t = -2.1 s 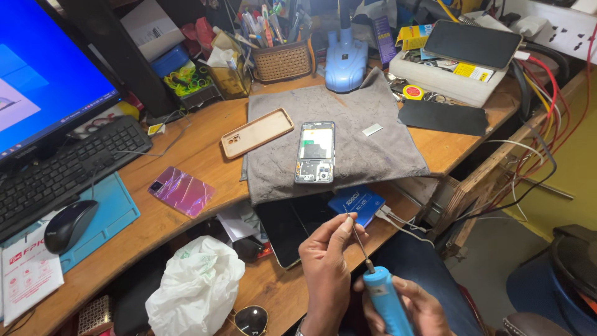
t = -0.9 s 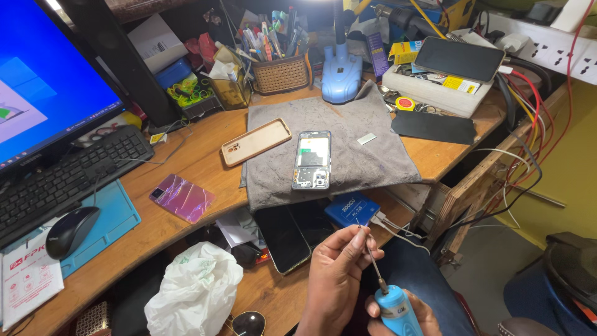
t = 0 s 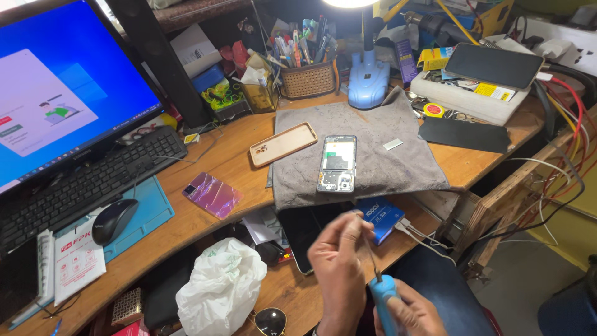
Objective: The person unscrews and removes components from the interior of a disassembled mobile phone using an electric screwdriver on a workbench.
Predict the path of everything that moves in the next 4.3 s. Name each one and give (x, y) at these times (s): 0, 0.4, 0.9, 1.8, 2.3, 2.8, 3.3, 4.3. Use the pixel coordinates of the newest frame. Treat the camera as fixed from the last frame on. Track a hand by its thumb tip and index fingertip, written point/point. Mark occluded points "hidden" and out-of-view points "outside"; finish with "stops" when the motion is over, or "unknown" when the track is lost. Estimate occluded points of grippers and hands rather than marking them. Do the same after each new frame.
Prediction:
blue electric screwdriver: (385, 301) (413, 259) (385, 245) (354, 258) (353, 256) (350, 257) (346, 258) (341, 259)
left hand: (346, 208)/(351, 200) (326, 221)/(327, 234) (326, 212)/(318, 198) (323, 201)/(319, 185) (324, 202)/(320, 185) (324, 201)/(320, 184) (324, 201)/(321, 185) (327, 205)/(326, 190)
right hand: (389, 309)/(377, 288) (408, 252)/(401, 251) (376, 214)/(362, 236) (353, 226)/(332, 241) (353, 224)/(330, 239) (350, 224)/(328, 239) (348, 225)/(325, 240) (347, 227)/(323, 241)

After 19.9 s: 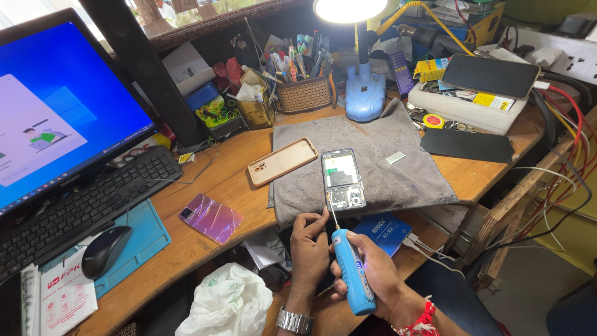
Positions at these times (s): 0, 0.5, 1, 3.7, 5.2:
blue electric screwdriver: (352, 267) (352, 268) (352, 267) (385, 303) (357, 285)
left hand: (324, 231)/(331, 209) (323, 232)/(331, 209) (323, 232)/(331, 210) (300, 217)/(298, 224) (352, 194)/(346, 172)
right hand: (353, 233)/(332, 249) (354, 234)/(331, 250) (352, 232)/(331, 248) (396, 285)/(367, 291) (376, 251)/(346, 256)

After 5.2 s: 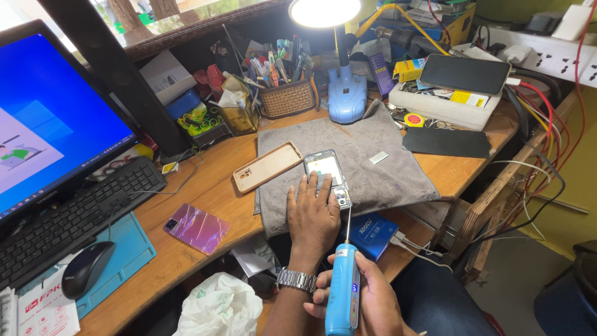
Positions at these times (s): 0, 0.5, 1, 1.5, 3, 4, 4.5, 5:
blue electric screwdriver: (342, 287) (344, 284) (347, 281) (349, 280) (363, 278) stops
right hand: (359, 251)/(331, 258) (361, 249)/(332, 257) (362, 247)/(333, 255) (363, 246)/(336, 254) (367, 243)/(344, 255) stops

